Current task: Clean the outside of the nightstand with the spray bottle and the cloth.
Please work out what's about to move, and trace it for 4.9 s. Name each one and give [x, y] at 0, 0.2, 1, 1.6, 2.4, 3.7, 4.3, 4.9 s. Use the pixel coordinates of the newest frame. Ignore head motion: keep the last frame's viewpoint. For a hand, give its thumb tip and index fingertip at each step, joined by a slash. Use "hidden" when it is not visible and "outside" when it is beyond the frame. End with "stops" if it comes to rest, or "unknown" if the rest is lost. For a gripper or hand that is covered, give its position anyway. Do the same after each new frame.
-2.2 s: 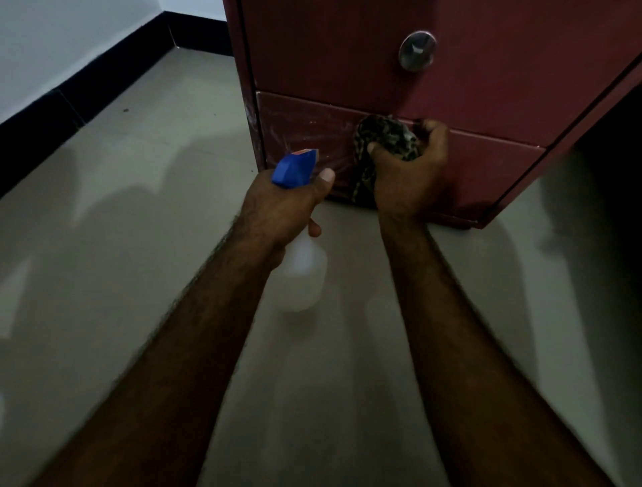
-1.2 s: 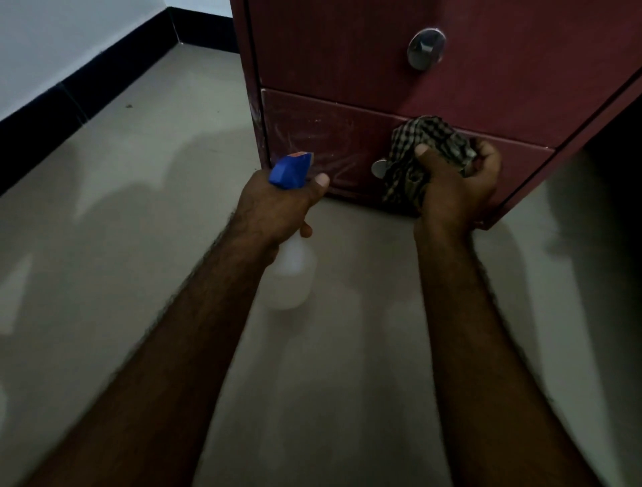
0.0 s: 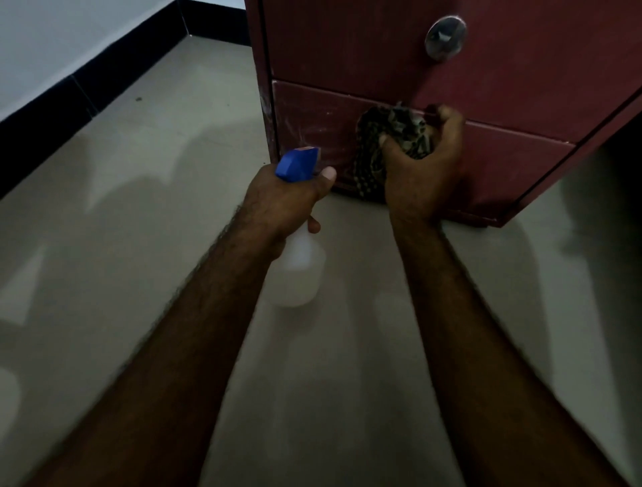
spray bottle with blue nozzle: [298, 235] [296, 238] [272, 224] [272, 220] [260, 214] [282, 244] [283, 241] [282, 250]
dark checkered cloth: [389, 141] [378, 150] [345, 133] [360, 126] [348, 125] [350, 162] [356, 184] [355, 193]
left hand: [330, 167]/[310, 163] [329, 170]/[309, 168] [303, 153]/[284, 154] [301, 145]/[284, 147] [279, 136]/[255, 135] [313, 180]/[293, 175] [313, 175]/[293, 171] [314, 188]/[296, 190]
right hand: [387, 137]/[431, 117] [378, 137]/[426, 113] [352, 123]/[393, 93] [359, 116]/[397, 91] [347, 116]/[383, 90] [353, 156]/[378, 147] [350, 186]/[384, 185] [353, 191]/[375, 194]

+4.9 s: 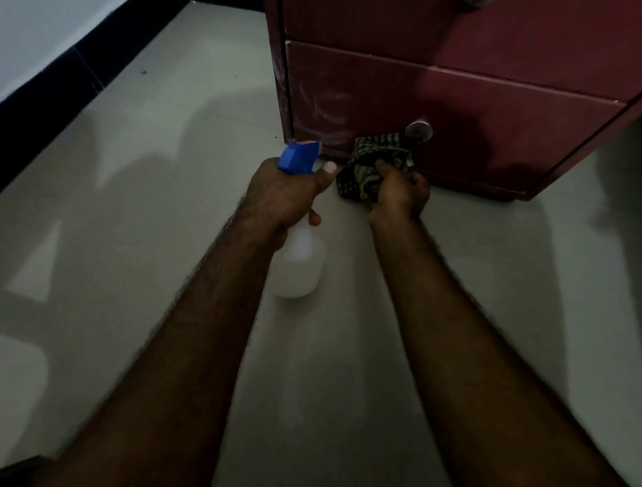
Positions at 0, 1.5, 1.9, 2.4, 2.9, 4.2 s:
spray bottle with blue nozzle: [299, 226] [290, 217] [287, 214] [280, 227] [278, 229] [265, 221]
dark checkered cloth: [373, 166] [347, 171] [346, 163] [347, 172] [339, 173] [311, 155]
left hand: [332, 159]/[313, 161] [315, 148]/[289, 147] [310, 145]/[285, 143] [310, 161]/[283, 159] [305, 165]/[277, 162] [283, 155]/[257, 157]
right hand: [371, 164]/[394, 167] [352, 162]/[368, 172] [350, 154]/[369, 161] [351, 165]/[367, 175] [342, 166]/[360, 174] [308, 153]/[321, 160]

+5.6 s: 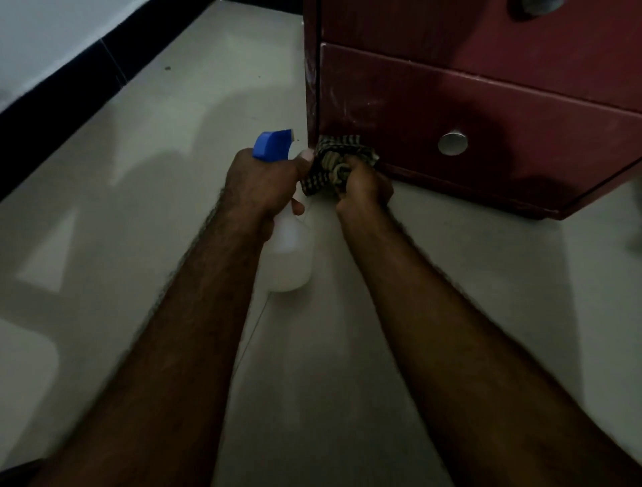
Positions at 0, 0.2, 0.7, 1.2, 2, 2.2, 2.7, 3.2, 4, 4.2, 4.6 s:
spray bottle with blue nozzle: [283, 217] [285, 218] [288, 217] [292, 218] [299, 215] [298, 215] [299, 218] [298, 213] stops
dark checkered cloth: [338, 163] [347, 161] [367, 155] [382, 119] [384, 116] [378, 114] [372, 126] [387, 139] [370, 99] [362, 133] [352, 128]
left hand: [308, 146]/[277, 146] [311, 149]/[278, 148] [315, 147]/[282, 147] [320, 148]/[289, 149] [330, 144]/[305, 145] [330, 142]/[299, 142] [330, 147]/[302, 148] [326, 139]/[303, 143] [315, 135]/[283, 135] stops
right hand: [339, 160]/[348, 167] [349, 154]/[361, 161] [373, 145]/[392, 150] [388, 118]/[415, 114] [390, 117]/[415, 102] [383, 118]/[412, 101] [382, 130]/[406, 111] [395, 137]/[418, 125] [379, 101]/[402, 86] [373, 130]/[393, 119] [361, 129]/[389, 121]

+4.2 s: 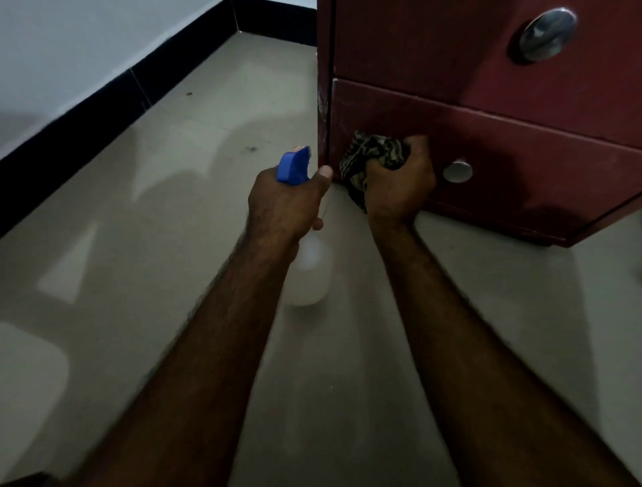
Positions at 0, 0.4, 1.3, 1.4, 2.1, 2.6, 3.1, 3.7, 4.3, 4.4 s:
spray bottle with blue nozzle: [302, 233] [303, 235] [304, 228] [300, 227] [297, 224] [290, 223] [287, 227] [291, 232] [289, 249] [289, 246]
dark checkered cloth: [369, 161] [360, 155] [384, 114] [392, 115] [350, 102] [339, 93] [337, 93] [357, 169] [357, 194] [352, 194]
left hand: [324, 163]/[293, 161] [323, 166]/[296, 165] [324, 156]/[297, 158] [321, 154]/[292, 154] [317, 149]/[285, 148] [308, 148]/[279, 149] [305, 156]/[274, 156] [312, 167]/[284, 163] [315, 183]/[291, 191] [315, 179]/[296, 190]
right hand: [380, 158]/[399, 148] [369, 157]/[396, 150] [392, 115]/[422, 113] [398, 112]/[430, 111] [358, 90]/[388, 80] [348, 79]/[375, 70] [347, 80]/[376, 77] [364, 167]/[387, 159] [364, 190]/[384, 186] [359, 189]/[379, 187]

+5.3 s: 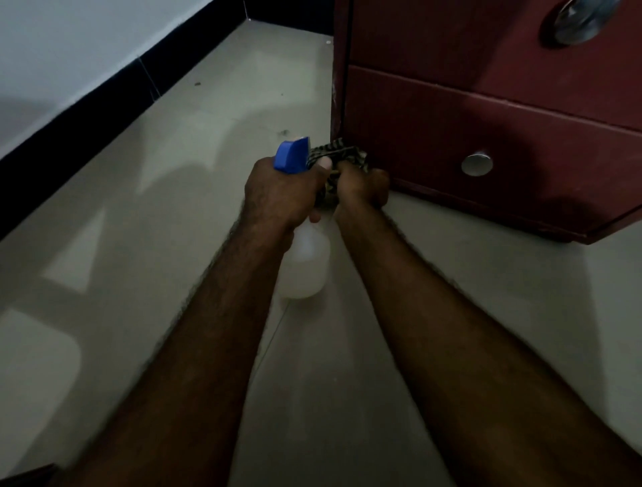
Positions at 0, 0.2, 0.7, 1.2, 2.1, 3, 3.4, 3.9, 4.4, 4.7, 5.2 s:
spray bottle with blue nozzle: [301, 224] [301, 223] [300, 219] [299, 214] [285, 215] [274, 205] [274, 201] [280, 200] [290, 198] [321, 195] [366, 199]
dark checkered cloth: [337, 164] [338, 158] [334, 142] [336, 152] [337, 133] [333, 97] [335, 87] [343, 47] [393, 102] [427, 116] [503, 137]
left hand: [325, 152]/[307, 160] [325, 149]/[307, 156] [324, 147]/[305, 147] [321, 138]/[305, 147] [316, 143]/[290, 142] [306, 129]/[281, 131] [304, 124]/[281, 130] [309, 117]/[276, 117] [325, 114]/[293, 119] [360, 109]/[328, 109] [426, 114]/[385, 104]
right hand: [340, 163]/[359, 167] [338, 158]/[358, 157] [332, 151]/[353, 154] [332, 154]/[351, 162] [339, 135]/[354, 143] [339, 93]/[360, 103] [341, 82]/[359, 90] [346, 51]/[367, 59] [404, 106]/[419, 115] [437, 118]/[447, 125] [522, 137]/[522, 144]

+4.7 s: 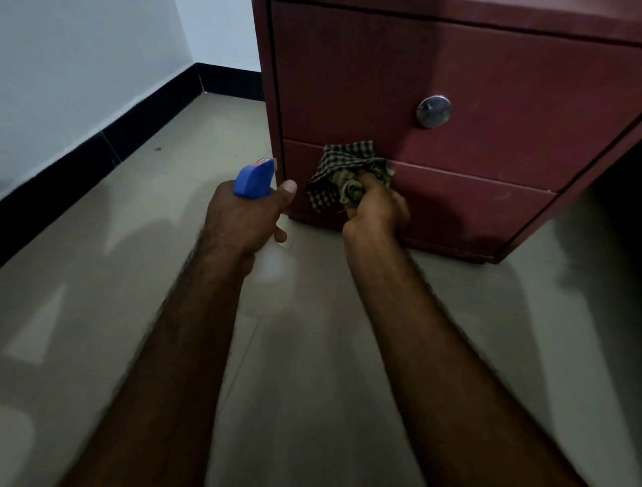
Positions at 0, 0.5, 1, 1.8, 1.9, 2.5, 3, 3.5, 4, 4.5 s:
spray bottle with blue nozzle: [265, 245] [301, 246] [352, 258] [422, 277] [422, 276] [425, 256] [388, 241] [323, 212] [246, 197] [217, 189]
dark checkered cloth: [348, 175] [406, 189] [477, 208] [544, 214] [546, 209] [623, 125] outside [596, 40] [389, 9] outside
left hand: [288, 177]/[266, 177] [336, 180]/[308, 172] [399, 192]/[379, 180] [483, 211]/[452, 219] [486, 211]/[452, 220] [493, 179]/[468, 185] [449, 156]/[431, 153] [370, 123]/[339, 92] [275, 103]/[257, 121] [238, 92]/[216, 110]
right hand: [355, 177]/[366, 180] [418, 188]/[422, 192] [484, 212]/[489, 215] [551, 211]/[550, 213] [556, 205]/[559, 209] outside outside [598, 32]/outside outside outside

